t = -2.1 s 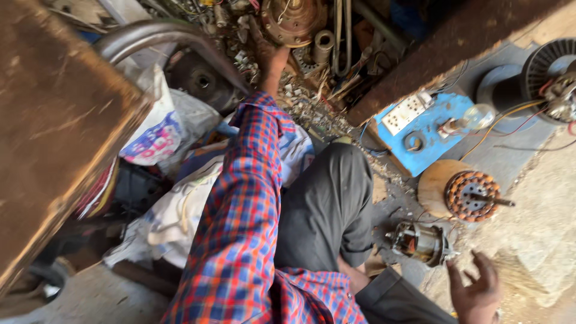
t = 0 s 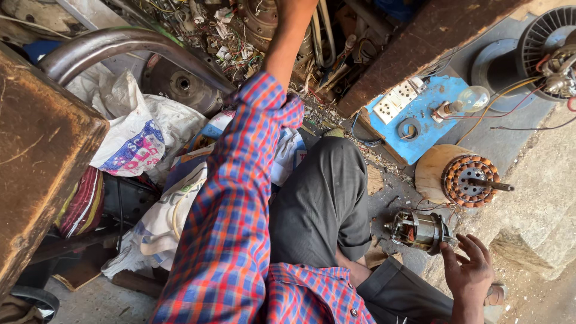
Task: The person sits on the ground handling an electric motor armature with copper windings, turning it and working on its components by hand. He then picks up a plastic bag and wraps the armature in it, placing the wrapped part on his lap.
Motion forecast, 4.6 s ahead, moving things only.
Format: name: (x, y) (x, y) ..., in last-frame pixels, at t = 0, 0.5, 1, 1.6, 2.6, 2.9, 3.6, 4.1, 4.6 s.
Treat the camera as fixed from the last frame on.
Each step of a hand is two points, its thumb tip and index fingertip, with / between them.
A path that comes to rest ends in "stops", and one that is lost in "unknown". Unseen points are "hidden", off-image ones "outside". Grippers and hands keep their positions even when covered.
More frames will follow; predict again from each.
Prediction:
bundled grey cable: (322, 31) (313, 54) (304, 77) (344, 140) (293, 16) hidden hidden hidden hidden
right hand: (442, 243)/(459, 233) (443, 245)/(459, 236) (399, 239)/(415, 212) (332, 203)/(336, 196) (334, 205)/(341, 164) (408, 246)/(418, 231) (455, 262)/(444, 246) (442, 270)/(446, 250) (460, 264)/(478, 257)

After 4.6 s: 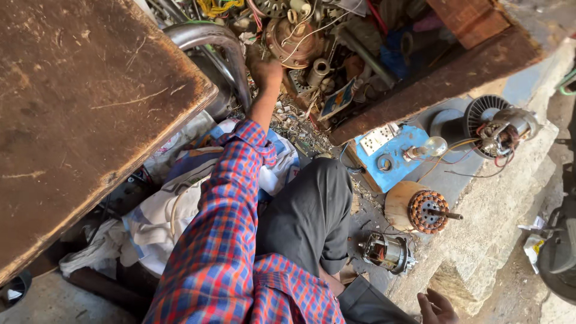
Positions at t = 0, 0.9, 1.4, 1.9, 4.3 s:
left hand: (281, 37)/(250, 14) (285, 105)/(273, 70) (254, 28)/(243, 7) (260, 40)/(254, 35) unknown
right hand: (418, 284)/(430, 280) (409, 285)/(420, 281) (407, 284)/(418, 281) (411, 287)/(420, 283) (403, 293)/(412, 290)

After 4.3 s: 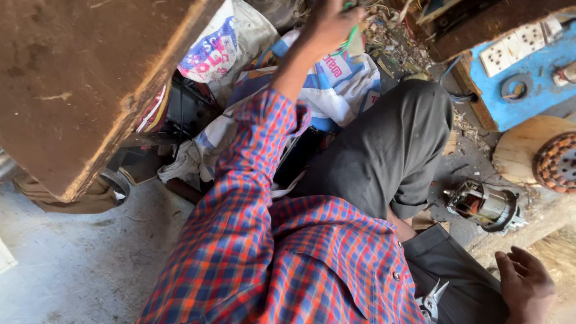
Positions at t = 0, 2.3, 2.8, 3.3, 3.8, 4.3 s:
small switch with green and yellow wires: hidden (357, 17) (324, 34) (332, 30) (340, 75) (310, 37)
crumpled white plastic bag: hidden hidden (399, 36) (365, 84) (372, 117) (370, 90)

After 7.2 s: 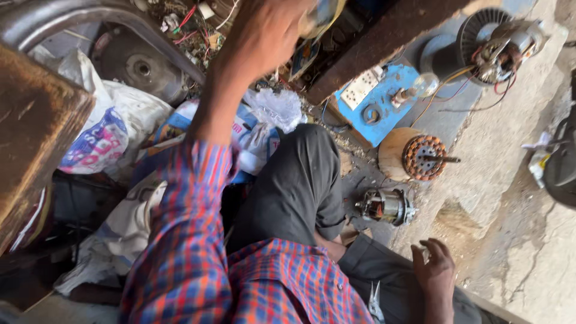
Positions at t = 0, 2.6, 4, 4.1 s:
right hand: (415, 246)/(422, 240) (403, 235)/(412, 230) (393, 228)/(404, 222) (392, 232)/(404, 225)

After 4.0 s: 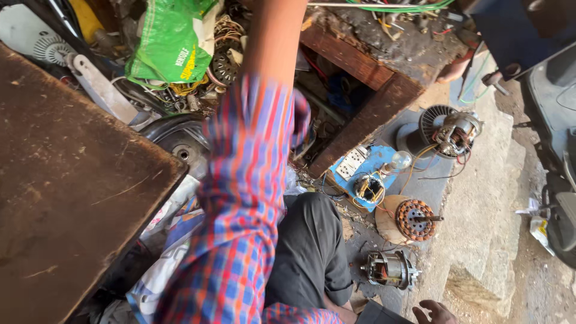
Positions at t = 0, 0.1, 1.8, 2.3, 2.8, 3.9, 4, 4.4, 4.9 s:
yellowish zip bag with red stripe: hidden hidden hidden hidden (315, 116) (388, 312) (385, 312) (350, 290) (348, 269)
round armature with copper windings: hidden hidden hidden hidden hidden (365, 296) (365, 293) (342, 258) (321, 231)
left hand: (345, 12)/outside (350, 57)/(340, 41) unknown
right hand: (406, 299)/(417, 292) (406, 303)/(417, 296) (412, 309)/(419, 304) (412, 311)/(419, 305) (396, 290)/(397, 270) outside/(378, 269) outside/(373, 269) (359, 276)/(349, 264) (371, 259)/(347, 253)

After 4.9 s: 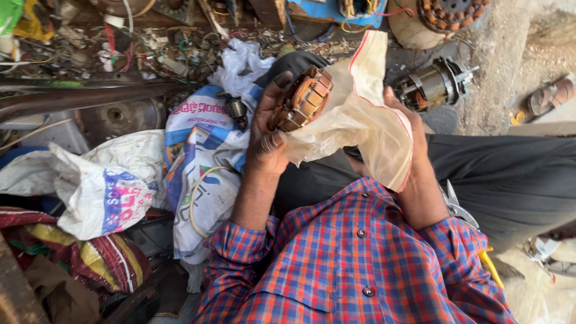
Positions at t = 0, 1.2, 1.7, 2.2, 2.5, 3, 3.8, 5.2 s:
yellowish zip bag with red stripe: (360, 121) (361, 132) (356, 123) (348, 110) stops
round armature with copper windings: (301, 100) (227, 117) (325, 142) (337, 158) (336, 160) (337, 160) (337, 137) (397, 171)
left hand: (285, 143)/(287, 74) (171, 159)/(263, 104) (340, 187)/(292, 120) (351, 196)/(308, 141) (351, 195)/(307, 145) (353, 195)/(318, 142) (327, 176)/(326, 130) (380, 218)/(368, 129)
right hand: (390, 90)/(358, 97) (358, 110)/(345, 109) (390, 154)/(353, 131) (369, 191)/(350, 148) (376, 184)/(348, 153) (374, 177)/(346, 141) (382, 176)/(356, 145) (438, 134)/(375, 151)

